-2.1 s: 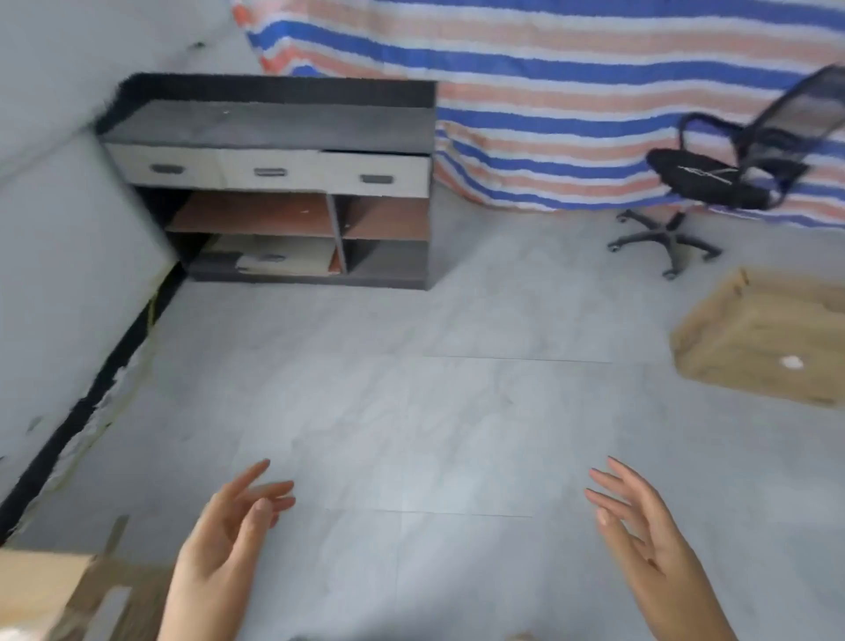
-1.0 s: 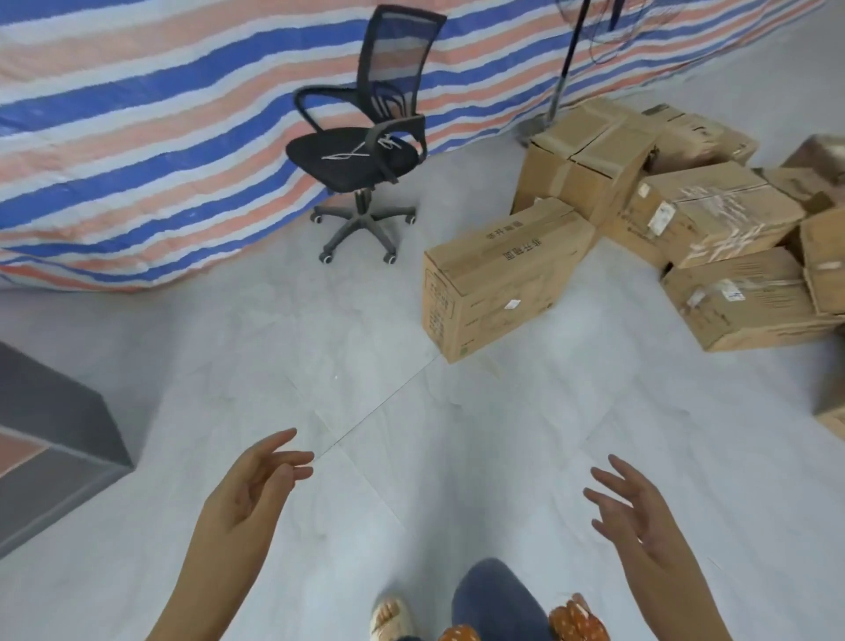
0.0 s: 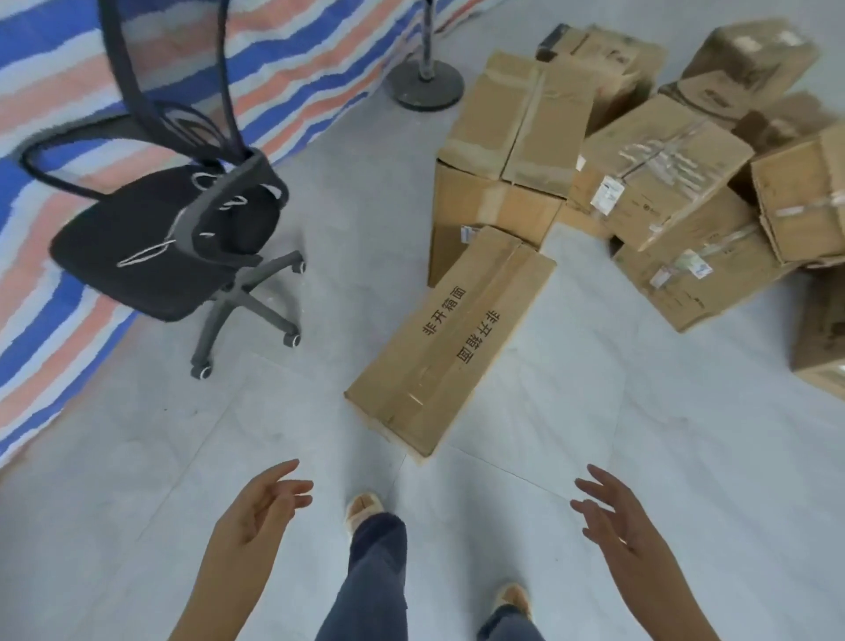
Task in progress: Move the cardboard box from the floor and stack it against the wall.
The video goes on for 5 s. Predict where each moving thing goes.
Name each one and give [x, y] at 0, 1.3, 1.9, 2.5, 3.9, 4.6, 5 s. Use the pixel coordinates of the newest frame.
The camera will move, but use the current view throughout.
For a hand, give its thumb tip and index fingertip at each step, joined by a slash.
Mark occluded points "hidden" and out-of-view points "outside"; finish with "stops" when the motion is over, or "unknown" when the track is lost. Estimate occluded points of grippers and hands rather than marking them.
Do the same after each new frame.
narrow cardboard box with Chinese lettering: [449, 341] [466, 374] [420, 313] [407, 402] hidden hidden hidden
left hand: [284, 495]/[305, 469] [403, 357]/[405, 346] [337, 320]/[334, 304] [382, 503]/[358, 483] unknown
right hand: [593, 516]/[584, 471] [503, 395]/[507, 378] [488, 321]/[481, 297] [508, 367]/[484, 359] unknown

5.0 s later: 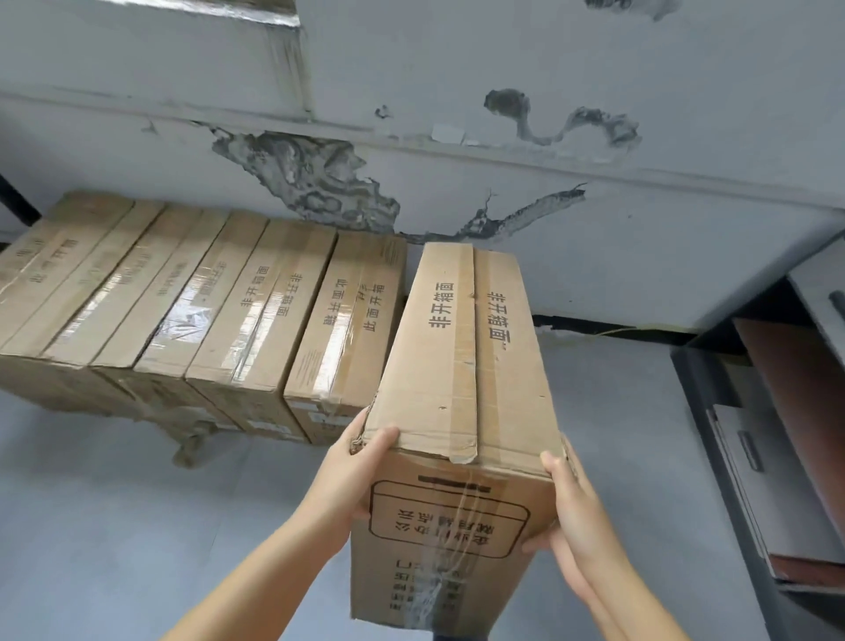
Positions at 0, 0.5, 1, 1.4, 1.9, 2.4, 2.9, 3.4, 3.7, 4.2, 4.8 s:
narrow cardboard box with Chinese lettering: [459, 430] [449, 335] [427, 358] [430, 317] [431, 325] [431, 325] [431, 325] hidden hidden hidden hidden
left hand: [393, 424]/[394, 400] [417, 339]/[420, 323] [380, 420]/[385, 424] [372, 382]/[373, 396] [377, 382]/[380, 386] [390, 353]/[399, 351] [401, 438]/[432, 438] unknown
right hand: [538, 446]/[536, 418] [504, 347]/[509, 326] [460, 428]/[459, 412] [460, 385]/[457, 371] [475, 372]/[473, 366] [606, 420]/[600, 406] outside unknown

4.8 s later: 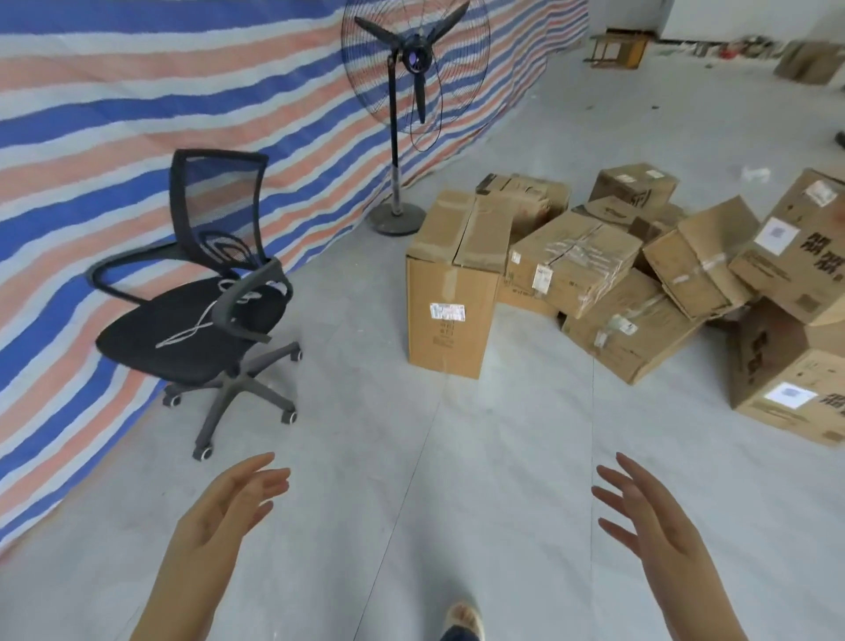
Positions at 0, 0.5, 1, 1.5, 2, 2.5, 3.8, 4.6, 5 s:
tall cardboard box with white label: [457, 280] [457, 280] [457, 280] [457, 280] [460, 271] [455, 265] [436, 273] outside outside
left hand: [253, 475]/[278, 461] [329, 275]/[341, 268] [379, 192]/[389, 191] [423, 221]/[415, 223] [423, 249]/[418, 254] [419, 198]/[416, 202] [430, 238]/[433, 246] outside unknown
right hand: [644, 507]/[611, 455] [549, 256]/[548, 266] [521, 219]/[520, 217] [510, 236]/[512, 243] [493, 264]/[496, 273] [505, 211]/[499, 214] [505, 193]/[496, 198] [444, 465]/[407, 470] outside

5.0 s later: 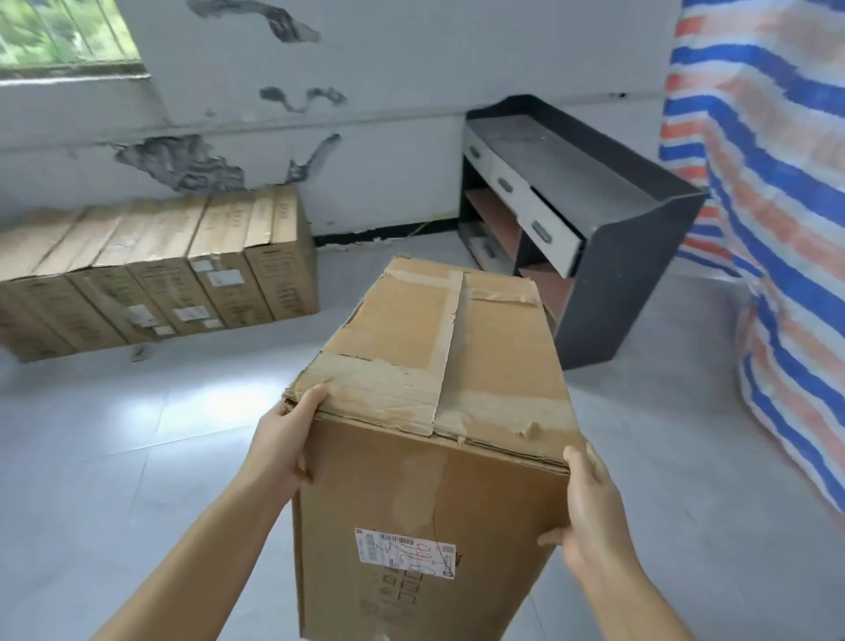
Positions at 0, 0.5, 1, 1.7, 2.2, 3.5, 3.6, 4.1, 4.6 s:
tall cardboard box with white label: [436, 436] [383, 302] [339, 201] [329, 148] [320, 163] stops
left hand: [323, 381]/[324, 389] [297, 275]/[300, 279] [276, 190]/[278, 193] [286, 146]/[288, 148] [290, 172]/[291, 173] [294, 200]/[294, 207] [294, 191]/[295, 197] [292, 130]/[293, 132] [272, 97]/[279, 105]
right hand: [573, 449]/[582, 432] [469, 282]/[478, 278] [404, 192]/[414, 192] [377, 139]/[381, 140] [366, 174]/[367, 172] [361, 191]/[369, 195] [359, 181]/[367, 184] [355, 116]/[358, 126] [336, 106]/[354, 126]

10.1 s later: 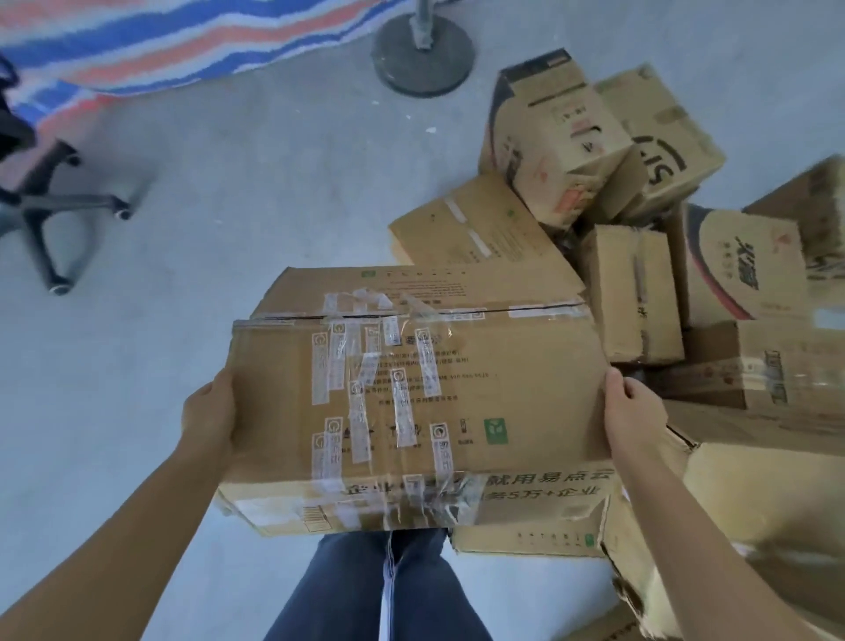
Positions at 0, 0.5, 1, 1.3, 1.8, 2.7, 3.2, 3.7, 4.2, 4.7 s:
wide cardboard box with many tape strips: [416, 390] [83, 508] outside outside outside hidden hidden hidden hidden hidden
left hand: [231, 365]/[243, 386] outside outside unknown
right hand: [618, 368]/[604, 401] [276, 386]/[276, 431] outside outside outside unknown

